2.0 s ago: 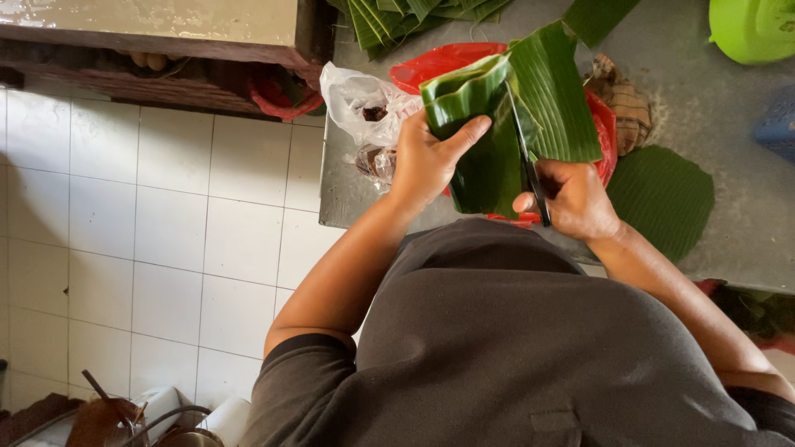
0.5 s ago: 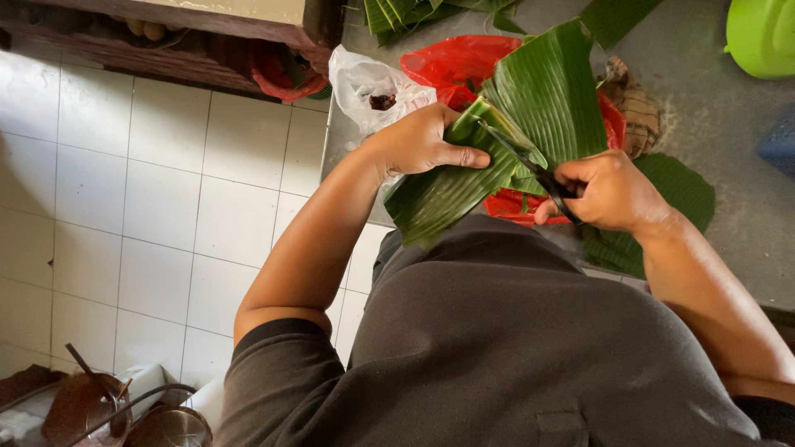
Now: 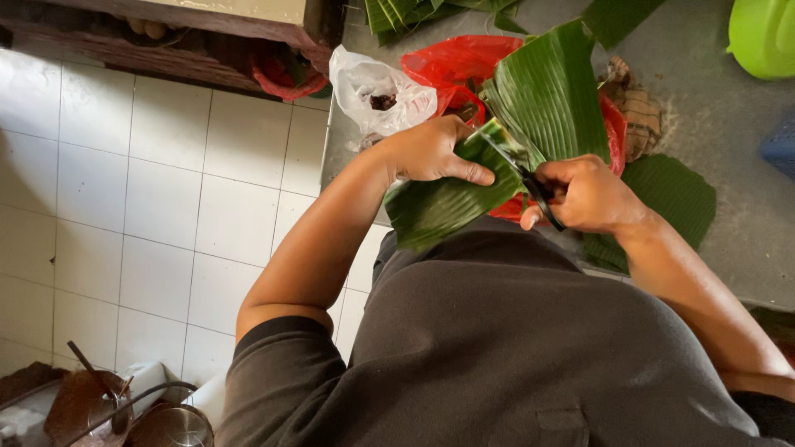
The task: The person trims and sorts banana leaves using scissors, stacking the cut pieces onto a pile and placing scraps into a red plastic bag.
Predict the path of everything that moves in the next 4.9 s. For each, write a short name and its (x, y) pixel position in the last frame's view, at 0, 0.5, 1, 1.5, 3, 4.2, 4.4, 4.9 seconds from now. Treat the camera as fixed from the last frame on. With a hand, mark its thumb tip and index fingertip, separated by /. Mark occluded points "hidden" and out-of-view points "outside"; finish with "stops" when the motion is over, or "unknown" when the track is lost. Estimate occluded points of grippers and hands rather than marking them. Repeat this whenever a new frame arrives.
black-handled scissors: (527, 178) (555, 146) (532, 156) (557, 128) (534, 159) outside outside (571, 179)
small folded banana leaf piece: (450, 192) (468, 161) (496, 145) (508, 134) (489, 137) (720, 130) outside (725, 196)
left hand: (491, 182)/(474, 146) (490, 153)/(492, 134) (493, 111)/(489, 110) (501, 124)/(497, 115) (496, 123)/(496, 103) (407, 103)/(457, 77) (450, 111)/(472, 94) (509, 199)/(533, 140)
right hand: (521, 213)/(544, 194) (537, 195)/(543, 186) (543, 187)/(541, 194) (549, 162)/(533, 177) (530, 198)/(544, 191) (772, 174)/(787, 160) (745, 214)/(755, 201) (595, 178)/(607, 162)

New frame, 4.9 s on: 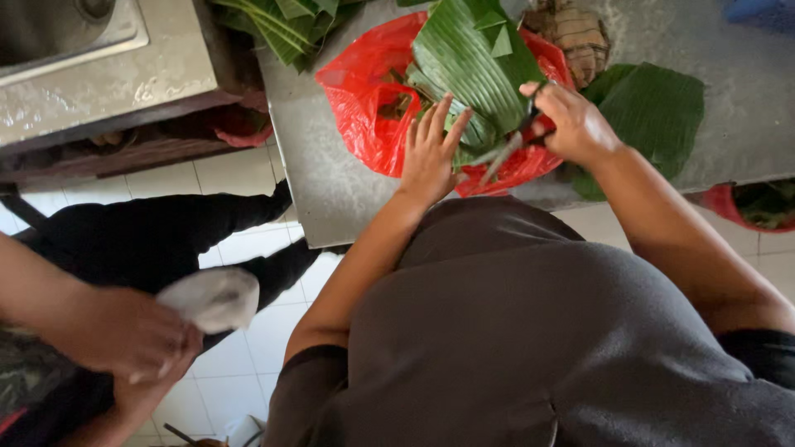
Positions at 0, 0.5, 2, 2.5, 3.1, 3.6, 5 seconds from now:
black-handled scissors: (518, 137) (680, 18) outside outside (549, 81) (567, 65) (516, 36)
large banana leaf piece: (476, 68) (554, 19) (494, 97) (481, 92) (469, 69) (408, 93) (381, 93)
left hand: (467, 177)/(465, 114) (387, 106)/(385, 107) (461, 149)/(439, 26) (381, 76)/(356, 13) (442, 94)/(382, 1) (266, 28)/outside (352, 53)/(346, 13)
right hand: (543, 126)/(544, 109) (649, 25)/outside (549, 10)/outside (539, 70)/(571, 17) (485, 76)/(522, 33) (511, 160)/(471, 72) (509, 119)/(516, 60)

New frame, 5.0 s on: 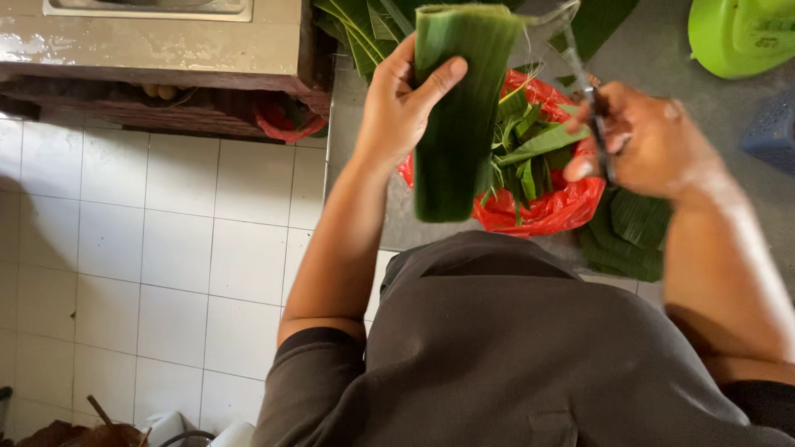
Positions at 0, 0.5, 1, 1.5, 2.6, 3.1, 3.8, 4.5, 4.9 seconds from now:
black-handled scissors: (589, 97) (567, 140) (541, 148) (509, 175) (609, 140) (540, 154) (545, 133) (603, 113) (558, 179)
large banana leaf piece: (457, 112) (457, 148) (458, 169) (454, 197) (501, 113) (474, 108) (494, 117) (487, 145) (476, 153)
left hand: (458, 66)/(460, 35) (488, 116)/(488, 96) (489, 139)/(491, 126) (486, 179)/(489, 168) (475, 106)/(483, 71) (466, 87)/(460, 69) (496, 116)/(494, 101) (491, 147)/(491, 129) (477, 166)/(479, 135)
right hand: (564, 164)/(582, 117) (576, 180)/(590, 154) (560, 169)/(563, 173) (501, 214)/(518, 203) (532, 164)/(555, 138) (521, 201)/(546, 176) (524, 189)/(544, 179) (580, 147)/(581, 160) (597, 202)/(572, 177)

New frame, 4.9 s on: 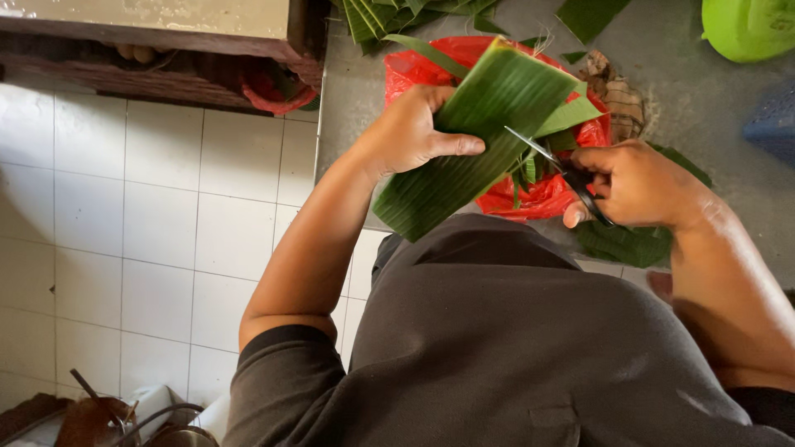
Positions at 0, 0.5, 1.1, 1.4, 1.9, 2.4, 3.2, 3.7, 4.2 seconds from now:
black-handled scissors: (559, 166) (550, 164) (539, 167) (534, 154) (549, 146) (548, 146) (686, 91) (586, 119) (552, 148)
large banana leaf piece: (478, 137) (468, 162) (461, 187) (462, 189) (489, 125) (492, 139) (571, 118) (497, 142) (494, 148)
left hand: (479, 150)/(482, 117) (486, 157)/(488, 132) (495, 175)/(498, 149) (504, 173)/(515, 139) (501, 83)/(502, 74) (510, 100)/(504, 94) (537, 187)/(577, 174) (509, 107)/(506, 82) (514, 122)/(510, 91)
right hand: (597, 191)/(573, 164) (555, 207)/(565, 174) (541, 205)/(562, 175) (542, 202)/(569, 191) (562, 176)/(553, 171) (538, 182)/(553, 172) (589, 134)/(597, 87) (556, 179)/(564, 171) (542, 187)/(565, 177)

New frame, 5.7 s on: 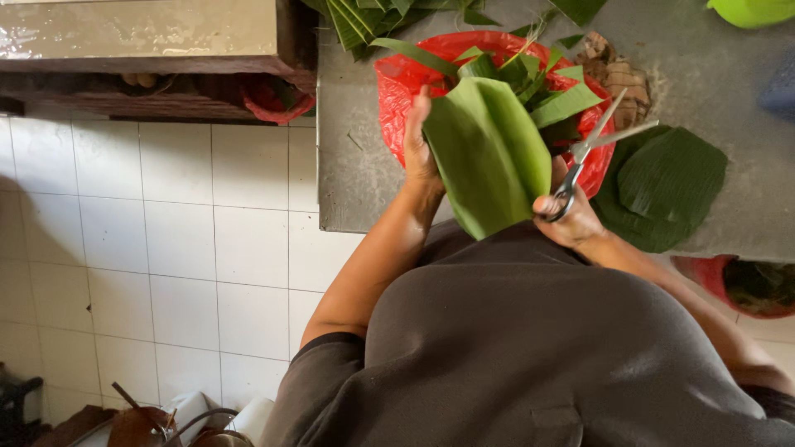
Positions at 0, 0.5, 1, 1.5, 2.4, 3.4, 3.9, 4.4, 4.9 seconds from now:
black-handled scissors: (581, 151) (679, 147) (695, 171) (720, 147) (665, 143) (680, 194) (729, 156) (695, 164) (673, 165)
large banana leaf piece: (487, 155) (548, 136) (676, 158) stops
bunch of banana leaf sheets: hidden hidden hidden outside outside (437, 61) (367, 61) outside outside
left hand: (420, 95)/(448, 88) (465, 133)/(461, 77) (386, 119)/(383, 82) outside (435, 45)/(432, 50) (385, 127)/(400, 98) (318, 125)/(315, 97) (347, 9)/outside (378, 53)/(365, 52)
right hand: (539, 204)/(529, 150) (618, 158)/(629, 144) (694, 187)/(716, 181) (685, 167)/(711, 162) (641, 169)/(659, 161) (651, 220)/(682, 228) (693, 180)/(703, 198) (668, 184)/(678, 197) (654, 191)/(665, 201)

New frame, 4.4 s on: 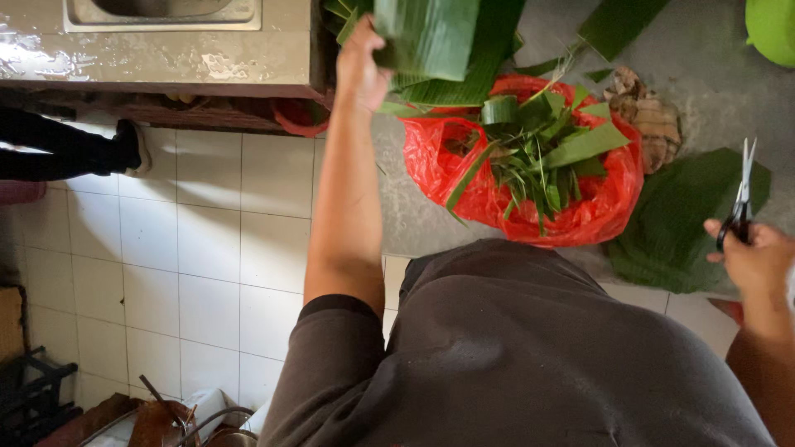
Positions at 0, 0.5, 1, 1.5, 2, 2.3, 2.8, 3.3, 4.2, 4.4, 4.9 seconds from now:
black-handled scissors: (742, 201) (716, 201) (714, 200) (712, 196) (622, 93) (649, 28) (552, 112) (739, 59) (606, 161) (643, 119) (616, 155)
bunch of banana leaf sheets: (425, 31) (429, 20) (468, 31) (473, 40) (534, 60) (582, 165) (544, 184) (474, 88) (486, 108) (467, 137) (475, 184)
left hand: (377, 40)/(385, 19) (407, 76)/(394, 75) (427, 51)/(420, 47) (432, 77)/(419, 65) (462, 124)/(471, 110) (442, 149)/(459, 147) (505, 83)/(517, 45) (402, 54)/(385, 27) (448, 53)/(451, 28) (472, 91)/(479, 60) (511, 162)/(511, 124)
right hand: (710, 221)/(721, 234) (694, 227)/(706, 238) (694, 227)/(704, 235) (681, 220)/(691, 217) (656, 106)/(571, 133) (685, 70)/(585, 84) (538, 151)/(566, 103) (790, 115)/(657, 83) (562, 180)/(590, 153) (645, 187)/(623, 141) (659, 197)/(662, 181)

